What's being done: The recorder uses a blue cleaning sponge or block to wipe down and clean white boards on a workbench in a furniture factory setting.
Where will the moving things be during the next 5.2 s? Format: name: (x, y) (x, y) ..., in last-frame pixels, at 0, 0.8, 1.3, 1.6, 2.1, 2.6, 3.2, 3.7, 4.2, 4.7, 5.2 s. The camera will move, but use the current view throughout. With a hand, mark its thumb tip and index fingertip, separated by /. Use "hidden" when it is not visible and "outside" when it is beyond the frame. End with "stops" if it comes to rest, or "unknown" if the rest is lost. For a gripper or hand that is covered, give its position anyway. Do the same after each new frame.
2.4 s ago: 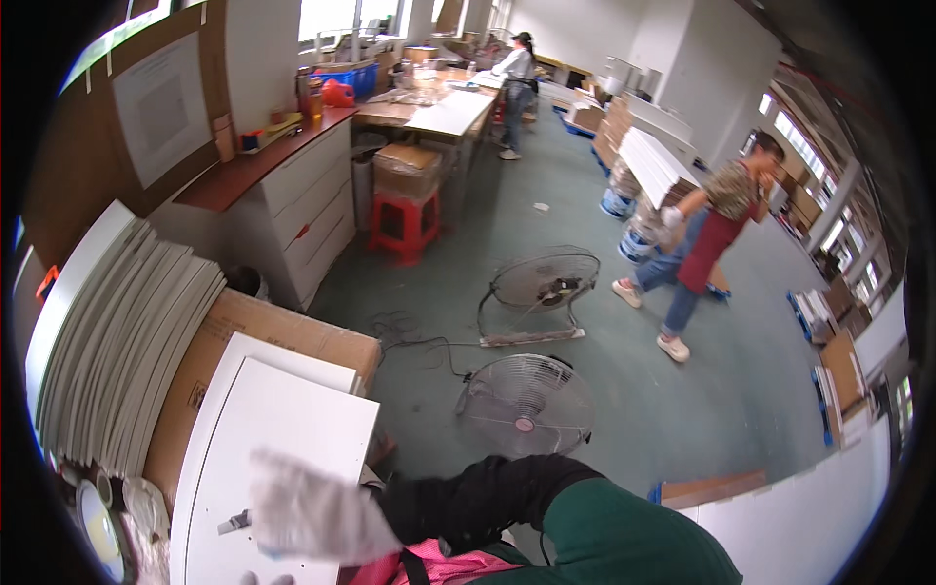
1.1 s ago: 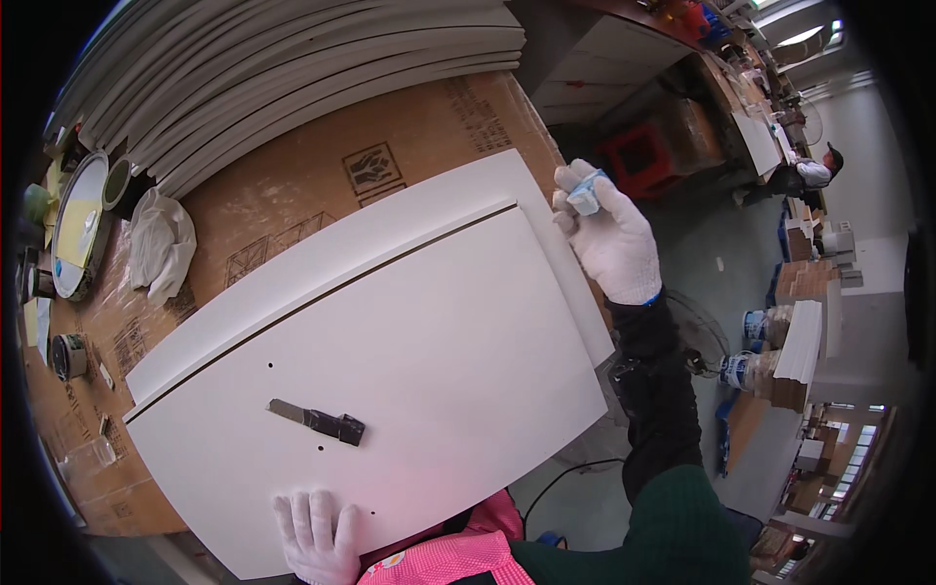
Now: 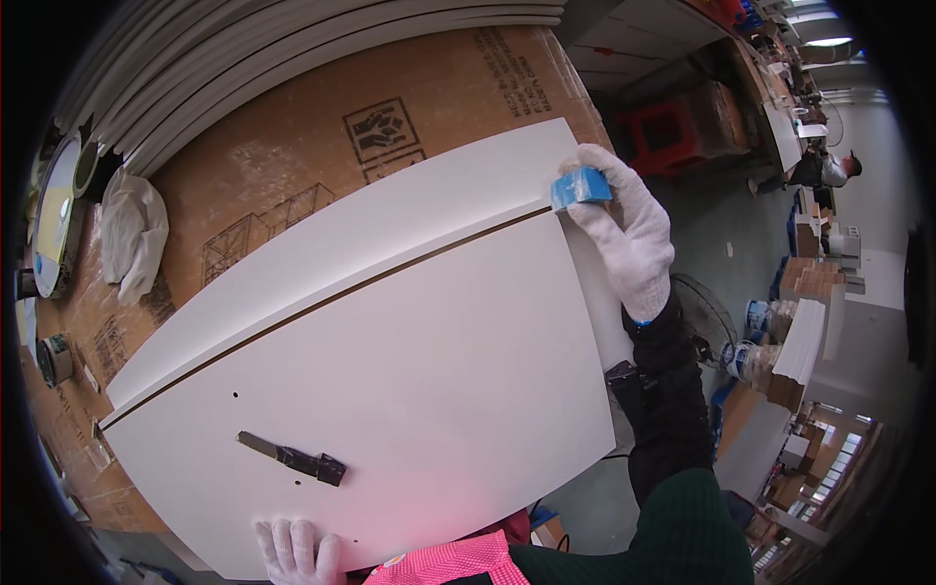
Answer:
small blue block: (581, 187) (583, 187) (587, 188) (581, 191) (585, 195) (588, 191) (587, 192) (594, 186) (592, 181) (592, 179) (545, 171)
right hand: (570, 207)/(580, 151) (568, 207)/(581, 158) (570, 206)/(583, 161) (567, 211)/(580, 162) (574, 214)/(584, 166) (570, 213)/(582, 162) (570, 214)/(581, 166) (577, 205)/(589, 161) (581, 198)/(599, 153) (575, 195)/(593, 153) (541, 197)/(545, 141)

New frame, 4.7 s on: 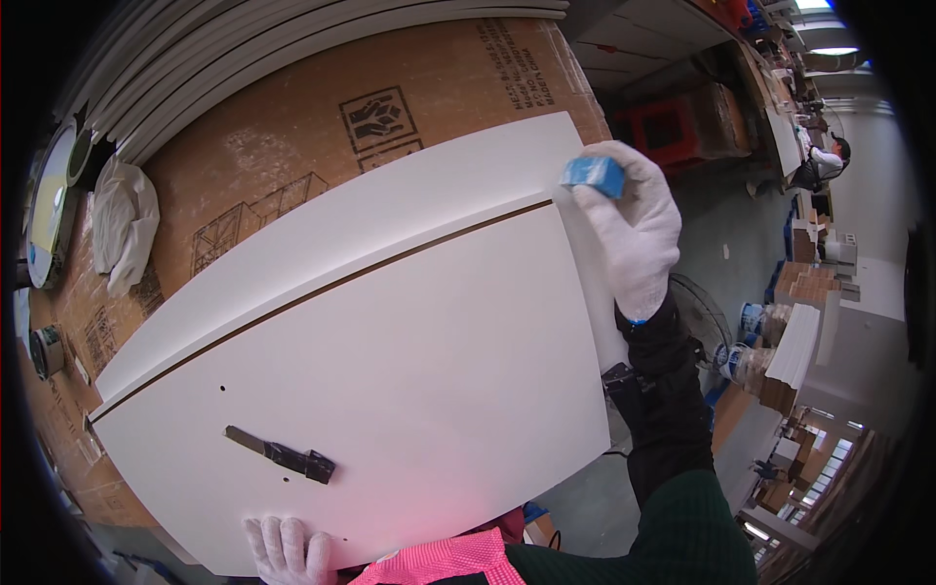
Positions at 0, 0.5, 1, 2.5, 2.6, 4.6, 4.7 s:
small blue block: (594, 175) (546, 165) (589, 156) (679, 245) (673, 241) (204, 465) (209, 489)
white grooved board: (367, 389) (366, 388) (371, 386) (353, 381) (353, 381) (336, 316) (336, 316)
left hand: (323, 548)/(319, 532) (318, 549)/(322, 530) (321, 546)/(324, 529) (322, 539)/(321, 530) (321, 539)/(320, 530) (277, 564)/(241, 546) (267, 567)/(222, 546)
right hand: (575, 192)/(596, 150) (540, 193)/(547, 135) (570, 181)/(585, 133) (676, 252)/(675, 220) (674, 247)/(674, 213) (207, 481)/(181, 438) (213, 507)/(190, 473)

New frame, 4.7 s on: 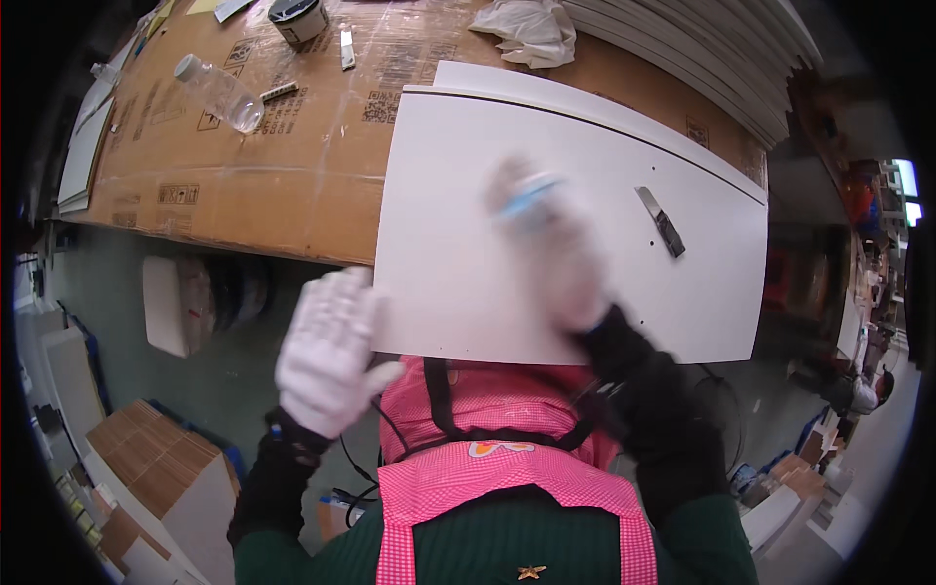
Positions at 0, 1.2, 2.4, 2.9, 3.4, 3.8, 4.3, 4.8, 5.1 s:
small blue block: (529, 202) (396, 124) (362, 195) (356, 192) (348, 210) (427, 136) (422, 262) (409, 323) (518, 340)
left hand: (385, 361)/(371, 299) (283, 184)/(283, 204) (280, 174)/(280, 187) (279, 174)/(279, 184) (279, 173)/(280, 188) (277, 176)/(278, 191) (278, 176)/(279, 193) (281, 172)/(280, 189) (274, 177)/(277, 188)
right hand: (524, 215)/(490, 187) (424, 112)/(388, 112) (382, 214)/(354, 185) (371, 215)/(349, 181) (361, 222)/(339, 194) (429, 127)/(424, 132) (421, 244)/(404, 249) (410, 307)/(391, 304) (554, 317)/(496, 345)

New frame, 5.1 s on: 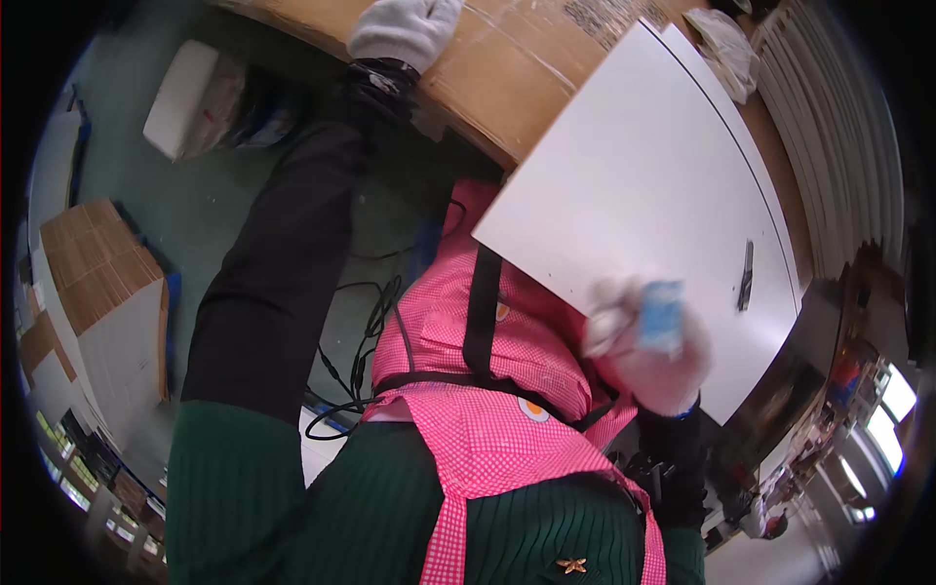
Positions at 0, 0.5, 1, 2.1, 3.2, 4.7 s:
small blue block: (660, 316) (541, 327) (704, 377) (759, 399) (776, 376) (797, 154)
white grooved board: (658, 205) (658, 205) (658, 205) (658, 205) (642, 232) (591, 225)
left hand: outside/(442, 10) outside outside/(375, 1) outside/(370, 15) (490, 171)/(464, 212) (474, 222)/(456, 226)
right hand: (702, 315)/(637, 308) (563, 315)/(508, 250) (719, 387)/(707, 342) (760, 415)/(758, 381) (791, 384)/(788, 355) (817, 150)/(805, 145)

